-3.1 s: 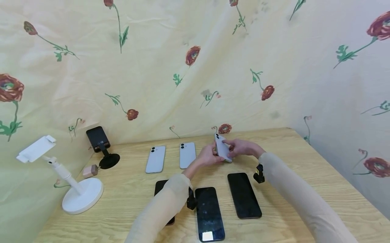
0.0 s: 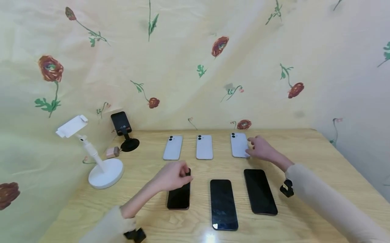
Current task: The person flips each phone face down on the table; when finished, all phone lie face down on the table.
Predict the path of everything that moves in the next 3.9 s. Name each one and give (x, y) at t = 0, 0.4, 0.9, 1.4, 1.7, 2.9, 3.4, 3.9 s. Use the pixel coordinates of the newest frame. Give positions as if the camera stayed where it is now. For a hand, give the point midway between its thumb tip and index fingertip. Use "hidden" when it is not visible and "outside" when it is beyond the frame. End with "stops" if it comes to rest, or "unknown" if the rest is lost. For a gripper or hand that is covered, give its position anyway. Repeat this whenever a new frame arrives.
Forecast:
pink phone: (179, 193) (179, 193) (178, 189) (179, 190) (179, 189) (179, 189) (177, 187) (174, 186)
left hand: (198, 175) (182, 190) (184, 194) (187, 195) (187, 196) (186, 195) (184, 192) (181, 191)
right hand: (251, 146) (216, 168) (196, 176) (194, 179) (194, 180) (192, 178) (189, 174) (184, 173)

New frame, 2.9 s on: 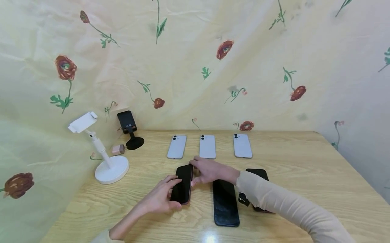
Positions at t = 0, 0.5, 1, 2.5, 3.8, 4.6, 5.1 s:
pink phone: (183, 184) (181, 183) (179, 182) (169, 182) (165, 183) (165, 186) (167, 187)
left hand: (189, 192) (187, 189) (185, 188) (174, 184) (168, 187) (166, 191) (166, 195)
right hand: (195, 176) (192, 173) (188, 170) (175, 173) (176, 179) (176, 181) (181, 181)

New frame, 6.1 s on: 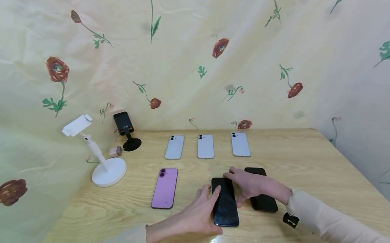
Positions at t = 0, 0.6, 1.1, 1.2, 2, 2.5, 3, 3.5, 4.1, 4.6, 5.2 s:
blue phone: (225, 201) (226, 202) (227, 201) (226, 202) (226, 201) (224, 198) (220, 196) (217, 195) (212, 196) (208, 196) (208, 196)
left hand: (229, 208) (233, 212) (232, 212) (232, 212) (231, 211) (229, 205) (226, 200) (223, 198) (218, 197) (212, 197) (208, 198)
right hand: (236, 192) (235, 192) (237, 192) (237, 192) (237, 191) (232, 187) (228, 190) (223, 188) (219, 188) (218, 191) (219, 191)

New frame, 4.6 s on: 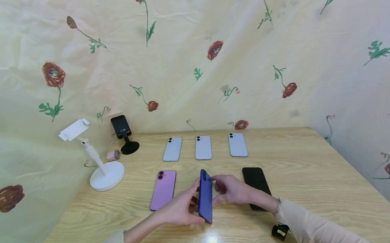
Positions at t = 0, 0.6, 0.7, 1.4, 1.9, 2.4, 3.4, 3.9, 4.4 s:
left hand: (210, 197) (206, 198) (206, 199) (206, 202) (208, 205) (208, 206) (250, 195) (266, 194) (267, 198)
right hand: (216, 191) (217, 191) (217, 192) (218, 195) (218, 196) (218, 195) (271, 172) (269, 175) (267, 177)

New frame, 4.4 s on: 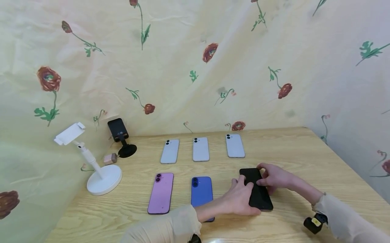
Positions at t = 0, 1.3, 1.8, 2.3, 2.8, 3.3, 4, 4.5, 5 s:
pink phone: (257, 189) (256, 186) (254, 184) (253, 183) (250, 183) (249, 182) (247, 184) (244, 184) (243, 184)
left hand: (263, 199) (263, 195) (263, 193) (262, 192) (258, 189) (260, 186) (256, 180) (252, 181) (250, 182)
right hand: (263, 178) (263, 172) (260, 171) (258, 170) (255, 167) (254, 167) (252, 170) (250, 171) (249, 174)

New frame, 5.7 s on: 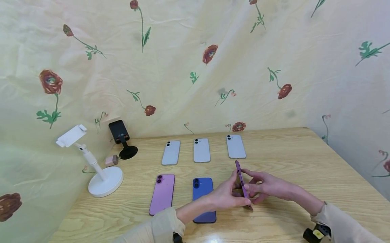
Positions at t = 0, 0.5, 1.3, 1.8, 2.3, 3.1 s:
left hand: (250, 183) (249, 183) (245, 188) (243, 188) (242, 190) (242, 192)
right hand: (250, 177) (251, 181) (253, 184) stops

